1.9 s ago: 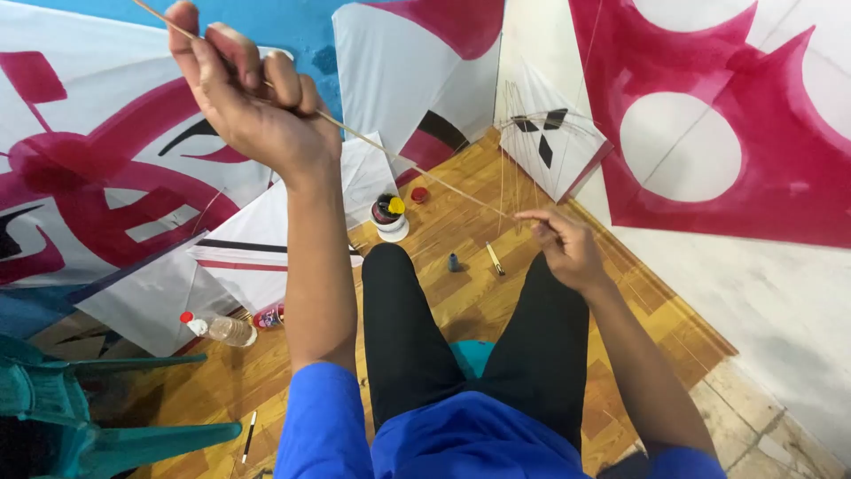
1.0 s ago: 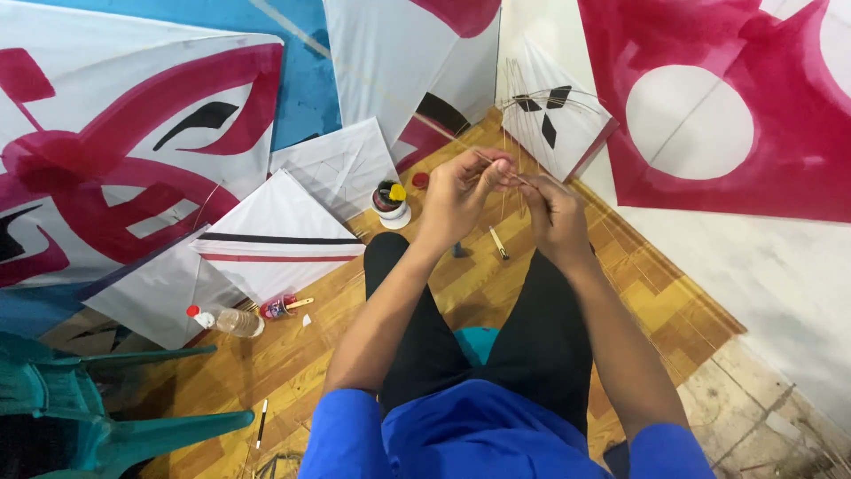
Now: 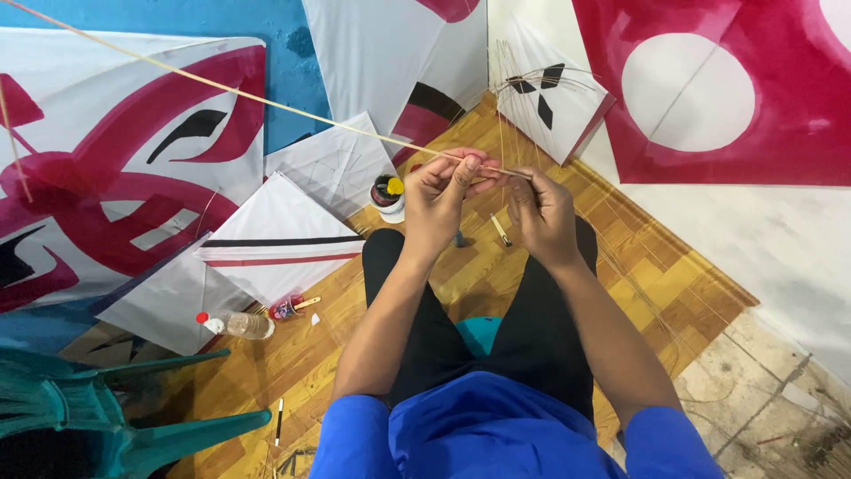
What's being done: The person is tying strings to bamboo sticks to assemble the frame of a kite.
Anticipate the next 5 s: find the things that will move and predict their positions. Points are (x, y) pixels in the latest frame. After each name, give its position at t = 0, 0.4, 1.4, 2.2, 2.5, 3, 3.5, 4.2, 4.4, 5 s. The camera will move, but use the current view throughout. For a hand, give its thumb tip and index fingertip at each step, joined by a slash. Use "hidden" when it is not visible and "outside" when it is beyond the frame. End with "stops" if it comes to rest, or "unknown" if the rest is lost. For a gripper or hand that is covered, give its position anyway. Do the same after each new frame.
crossed bamboo kite frame: (233, 90) (235, 90) (272, 71) (268, 97) (281, 124) (237, 146) (249, 146) (252, 159) (238, 161) (232, 166)
left hand: (477, 156)/(488, 154) (474, 151)/(485, 151) (480, 147)/(490, 148) (490, 152)/(482, 182) (506, 163)/(498, 166) (501, 170)/(500, 165) (500, 172)/(501, 162) (492, 181)/(511, 169) (493, 183)/(509, 170) (488, 193)/(503, 185)
right hand: (514, 177)/(494, 185) (510, 174)/(486, 177) (515, 173)/(488, 172) (538, 160)/(513, 163) (530, 161)/(513, 163) (520, 169)/(508, 171) (521, 174)/(512, 184) (534, 184)/(515, 187) (531, 185)/(512, 193) (527, 189)/(512, 206)

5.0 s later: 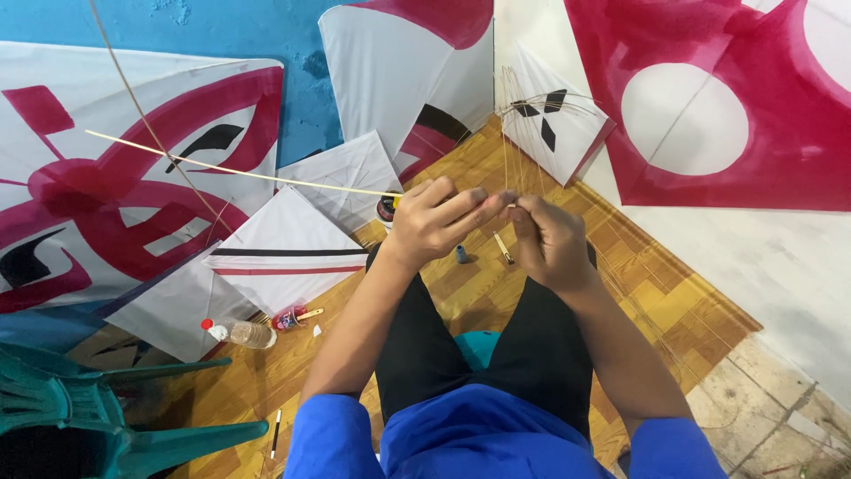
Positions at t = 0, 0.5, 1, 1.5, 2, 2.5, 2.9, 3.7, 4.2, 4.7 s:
crossed bamboo kite frame: (246, 173) (257, 170) (255, 172) (257, 181) (256, 185) (254, 187) (266, 187) (267, 189) (287, 187) (298, 188)
right hand: (519, 203)/(505, 219) (516, 203)/(503, 224) (517, 204)/(498, 213) (515, 204)/(501, 218) (517, 208)/(501, 223) (511, 209)/(501, 230) (511, 210)/(504, 234) (504, 211)/(501, 240) stops

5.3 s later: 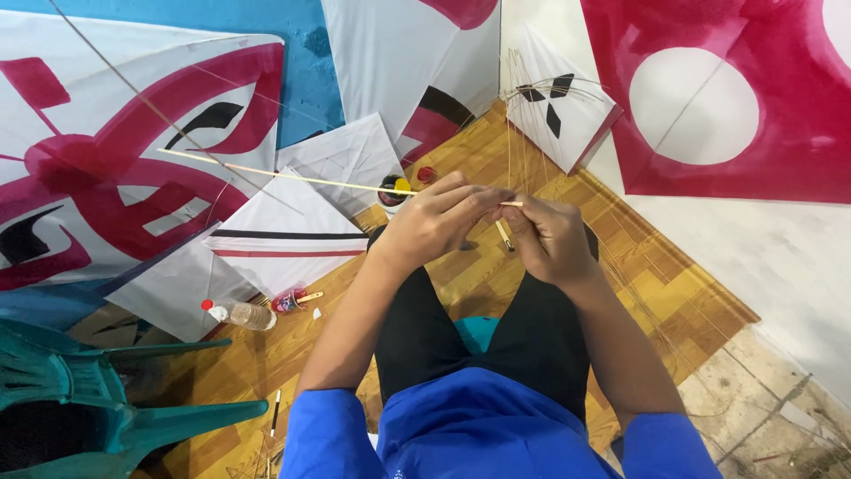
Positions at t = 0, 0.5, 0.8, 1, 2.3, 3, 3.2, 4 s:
crossed bamboo kite frame: (282, 176) (286, 189) (287, 188) (288, 189) (221, 54) (116, 3) outside (308, 2)
left hand: (487, 202)/(508, 198) (487, 201)/(510, 191) (492, 199)/(516, 176) (486, 200)/(513, 180) (212, 52)/(188, 51) outside outside (321, 9)/outside
right hand: (511, 203)/(495, 218) (508, 202)/(494, 214) (514, 202)/(495, 207) (513, 205)/(491, 207) (564, 166)/(554, 191) (487, 196)/(477, 216) (465, 216)/(458, 231) (448, 193)/(441, 183)

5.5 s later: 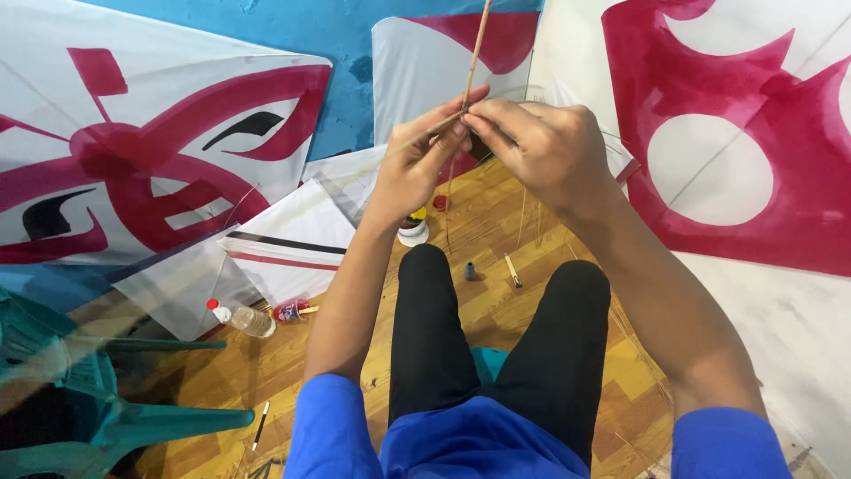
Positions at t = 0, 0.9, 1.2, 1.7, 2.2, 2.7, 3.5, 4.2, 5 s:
crossed bamboo kite frame: (464, 110) (442, 111) (437, 120) (399, 119) (291, 99) (219, 105) (358, 189) (392, 212) (362, 265)
left hand: (464, 127)/(482, 94) (449, 126)/(465, 117) (440, 135)/(457, 108) (401, 131)/(414, 127) (307, 103)/(319, 112) (124, 97)/(120, 80) (363, 209)/(370, 218) (483, 217)/(489, 214) (462, 210)/(459, 217)
right hand: (473, 116)/(477, 110) (448, 117)/(456, 109) (441, 125)/(449, 117) (517, 98)/(523, 92) (581, 112)/(588, 116) (523, 190)/(527, 164) (532, 172)/(531, 180) (501, 215)/(499, 230) (502, 221)/(499, 235)

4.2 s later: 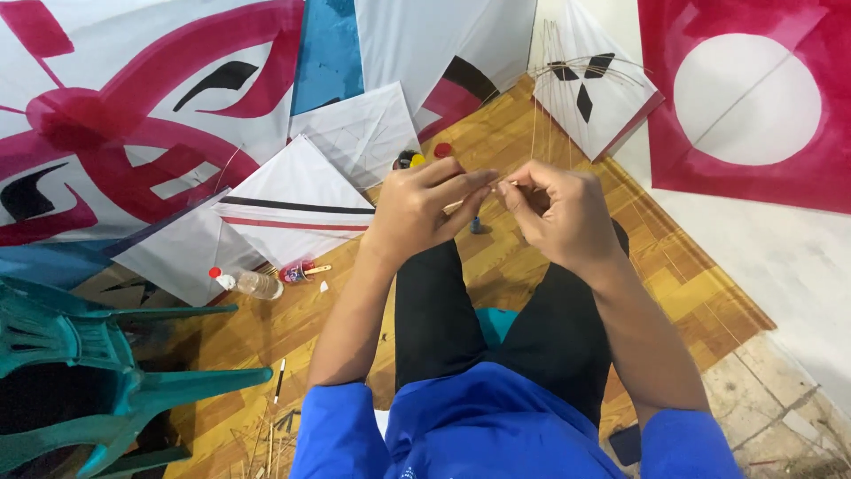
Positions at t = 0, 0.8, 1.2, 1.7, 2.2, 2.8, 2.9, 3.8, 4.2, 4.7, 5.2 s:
crossed bamboo kite frame: (379, 184) (350, 245) (339, 231) (259, 122) (203, 43) (184, 33) (192, 29) (336, 220) (313, 228) (305, 226) (281, 162)
left hand: (484, 185)/(492, 181) (460, 176)/(458, 185) (475, 163)/(477, 125) (337, 148)/(321, 153) (134, 4)/outside (141, 21)/outside (186, 17)/outside (485, 224)/(501, 213) (486, 236)/(481, 238) (478, 234)/(472, 235) (370, 202)/(345, 212)
right hand: (506, 181)/(504, 198) (507, 188)/(504, 204) (518, 185)/(516, 196) (560, 161)/(556, 171) (510, 212)/(501, 215) (523, 211)/(512, 213) (533, 205)/(521, 207) (514, 231)/(513, 244) (515, 238)/(507, 249) (512, 239)/(503, 247) (570, 191)/(562, 198)

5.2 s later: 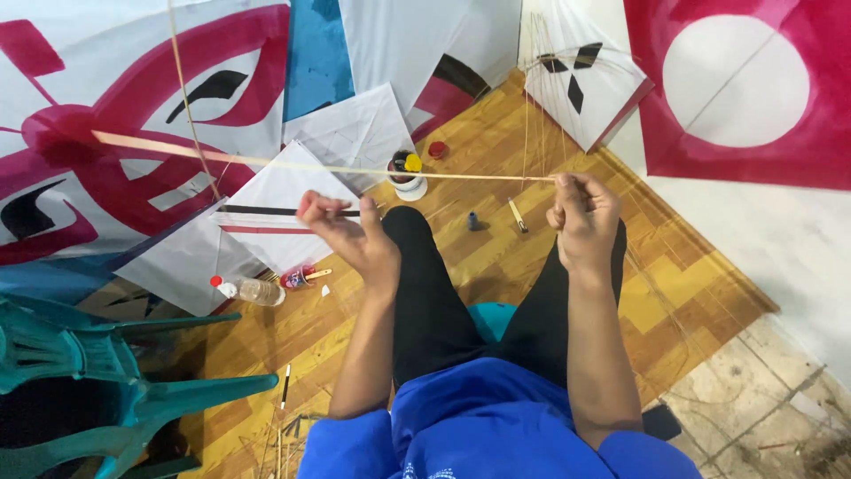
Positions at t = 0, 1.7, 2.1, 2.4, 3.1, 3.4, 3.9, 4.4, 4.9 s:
crossed bamboo kite frame: (273, 164) (252, 96) (303, 125) (309, 53) (352, 50) (348, 49) (342, 53) (315, 67) (273, 78)
thin dark string: hidden (429, 242) (412, 245) (410, 242) (398, 226) (409, 238) (386, 227) (388, 239) (407, 248)
left hand: (361, 198)/(337, 209) (234, 49)/(198, 39) (267, 54)/(269, 80) (303, 61)/(321, 36) (358, 74)/(366, 44) (357, 73)/(363, 41) (344, 69)/(364, 62) (322, 84)/(332, 64) (282, 93)/(299, 98)
right hand: (561, 177)/(553, 185) (450, 276)/(458, 283) (449, 258)/(446, 258) (443, 245)/(453, 246) (371, 55)/(369, 54) (355, 62)/(361, 46) (342, 51)/(371, 48) (317, 65)/(341, 56) (354, 34)/(376, 26)

